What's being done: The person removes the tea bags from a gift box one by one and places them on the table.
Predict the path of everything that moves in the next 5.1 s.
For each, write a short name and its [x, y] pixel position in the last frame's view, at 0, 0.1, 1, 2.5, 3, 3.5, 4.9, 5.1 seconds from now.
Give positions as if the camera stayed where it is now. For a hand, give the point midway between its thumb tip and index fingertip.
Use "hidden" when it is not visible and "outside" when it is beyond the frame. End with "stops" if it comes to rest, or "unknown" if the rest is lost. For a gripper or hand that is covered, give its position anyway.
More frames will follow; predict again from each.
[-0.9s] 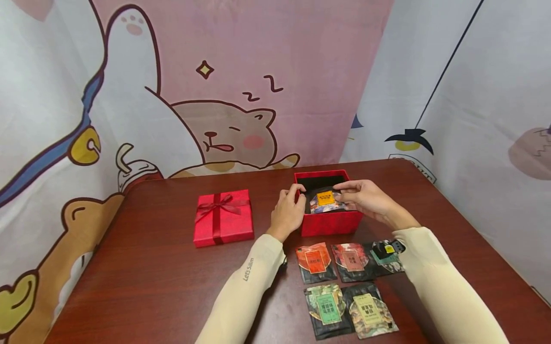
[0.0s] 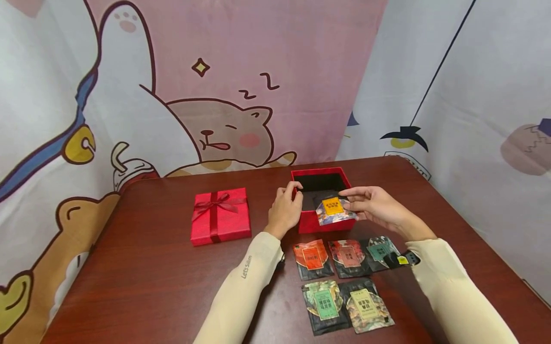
tea bag with yellow-orange label: [332, 207] [333, 210] [342, 224] [367, 249] [378, 259] [386, 267] [401, 286] [401, 288]
right hand: [348, 199] [349, 202] [357, 215] [377, 237] [386, 246] [394, 255] [411, 274] [411, 275]

